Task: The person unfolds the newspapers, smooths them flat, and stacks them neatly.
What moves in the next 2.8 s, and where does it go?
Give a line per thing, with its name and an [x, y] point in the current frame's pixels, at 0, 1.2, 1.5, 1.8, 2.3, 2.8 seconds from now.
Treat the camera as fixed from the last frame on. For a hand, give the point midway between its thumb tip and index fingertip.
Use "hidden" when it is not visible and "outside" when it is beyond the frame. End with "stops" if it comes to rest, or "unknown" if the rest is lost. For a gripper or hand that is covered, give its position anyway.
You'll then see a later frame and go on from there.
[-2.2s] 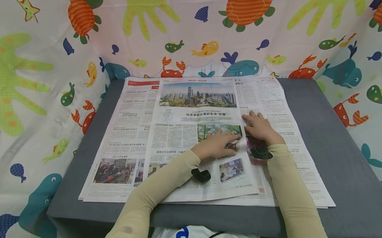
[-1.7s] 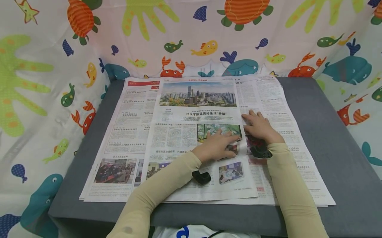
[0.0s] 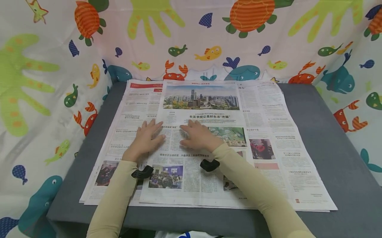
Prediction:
left hand: [165, 129] [154, 130] [155, 130] [155, 131] stops
right hand: [183, 134] [157, 150] [159, 148] [160, 147] [164, 145] [168, 137]

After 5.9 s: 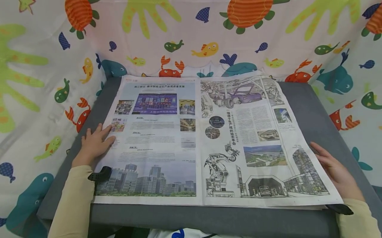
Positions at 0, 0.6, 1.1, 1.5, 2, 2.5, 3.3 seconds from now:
left hand: [115, 130] [115, 130] [115, 128] [143, 111] [197, 122] unknown
right hand: [314, 149] [307, 159] [310, 152] [299, 117] [217, 115] [204, 126] unknown

